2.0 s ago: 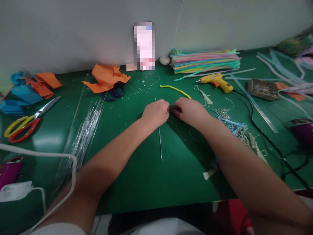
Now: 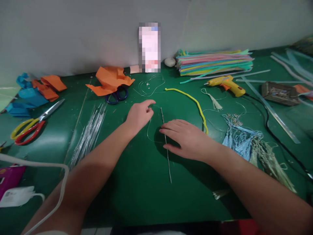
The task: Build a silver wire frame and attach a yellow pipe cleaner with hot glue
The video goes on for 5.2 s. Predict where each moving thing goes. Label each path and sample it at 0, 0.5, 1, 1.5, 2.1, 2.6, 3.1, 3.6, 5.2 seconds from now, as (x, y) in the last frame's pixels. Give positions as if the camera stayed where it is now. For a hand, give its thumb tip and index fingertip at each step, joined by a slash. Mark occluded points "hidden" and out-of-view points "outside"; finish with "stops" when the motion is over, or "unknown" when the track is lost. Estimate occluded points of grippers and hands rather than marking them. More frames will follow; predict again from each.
yellow hot glue gun: (227, 83) (227, 83) (227, 83) (227, 83) (227, 83) (227, 83) (227, 83) (227, 83) (238, 72)
thin curved silver wire: (148, 133) (148, 132) (147, 131) (147, 131) (146, 130) (147, 130) (146, 130) (147, 130) (143, 127)
right hand: (165, 144)/(160, 134) (166, 142)/(168, 145) (166, 142)/(168, 145) (165, 141)/(167, 144) (164, 139)/(164, 144) (174, 133)/(165, 133) (169, 137)/(163, 135) (168, 137)/(162, 137) (243, 81)/(246, 86)

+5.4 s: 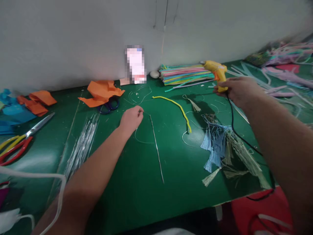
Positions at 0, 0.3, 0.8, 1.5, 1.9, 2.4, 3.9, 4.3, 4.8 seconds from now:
yellow hot glue gun: (217, 70) (229, 67) (223, 71) (192, 101) (179, 103) (172, 110) (168, 112) (169, 112) (170, 112)
thin curved silver wire: (135, 134) (135, 135) (138, 134) (136, 136) (145, 132) (144, 134) (142, 135) (137, 135) (134, 137)
right hand: (219, 84)/(219, 86) (220, 91)/(216, 84) (224, 91)/(217, 90) (189, 108)/(186, 113) (176, 108)/(176, 115) (169, 117)/(174, 127) (167, 118)/(174, 129) (168, 118)/(175, 128) (168, 117)/(172, 126)

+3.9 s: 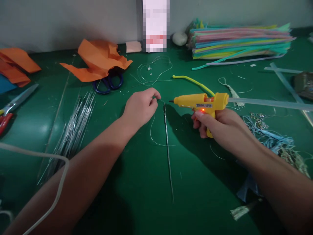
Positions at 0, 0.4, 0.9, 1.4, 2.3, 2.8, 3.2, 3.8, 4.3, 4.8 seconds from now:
yellow hot glue gun: (204, 106) (206, 105) (206, 104) (205, 105) (205, 105) (205, 105) (204, 104) (201, 101) stops
thin curved silver wire: (151, 129) (143, 129) (139, 131) (136, 134) (135, 138) (136, 135) (135, 137) (147, 134) (149, 131) (147, 131)
straight twisted silver wire stem: (168, 150) (168, 150) (168, 150) (168, 150) (171, 156) (172, 150) stops
left hand: (153, 101)/(159, 100) (153, 99)/(158, 99) (149, 103)/(155, 101) (152, 104)/(152, 105) (161, 116)/(166, 113) (153, 108)/(156, 104) (155, 112)/(159, 109) (156, 107)/(156, 109) (157, 103)/(161, 104) (154, 102)/(157, 103)
right hand: (193, 113)/(198, 129) (195, 112)/(200, 129) (195, 112)/(195, 124) stops

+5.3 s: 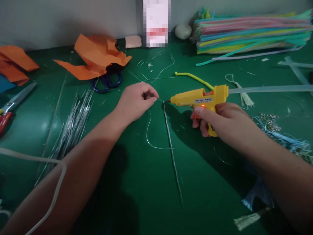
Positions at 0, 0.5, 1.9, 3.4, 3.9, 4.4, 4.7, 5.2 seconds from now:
yellow hot glue gun: (204, 101) (204, 100) (203, 101) (205, 101) (202, 102) (205, 101) (226, 94) (237, 87)
right hand: (192, 108)/(199, 128) (191, 107)/(197, 125) (190, 109)/(198, 128) (191, 108)/(198, 128) (189, 109)/(196, 126) (190, 109)/(198, 126) (203, 105)/(203, 115) (214, 101)/(210, 110)

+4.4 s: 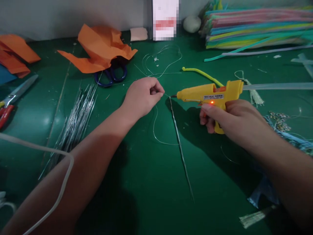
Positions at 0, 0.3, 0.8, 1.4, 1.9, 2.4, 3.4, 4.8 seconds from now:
yellow hot glue gun: (214, 97) (241, 90) (252, 82) (226, 94) (220, 94) (221, 97) stops
right hand: (199, 105)/(204, 123) (215, 101)/(212, 112) (226, 97)/(220, 107) (213, 101)/(229, 122) (213, 103)/(234, 119) (194, 152)/(190, 147) (184, 139)/(185, 140) (177, 145)/(176, 146)

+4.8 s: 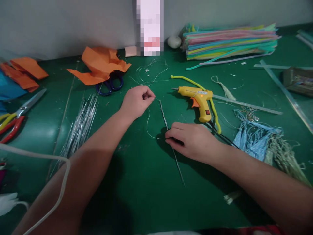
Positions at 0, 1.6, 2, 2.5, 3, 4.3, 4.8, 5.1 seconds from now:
thin curved silver wire: hidden (208, 129) (241, 114) hidden hidden (197, 131) (171, 126) (170, 123)
yellow pipe cleaner: (202, 88) (202, 88) (210, 94) (207, 90) stops
right hand: (168, 139)/(167, 140) (222, 105)/(221, 105) (257, 100)/(256, 96) unknown

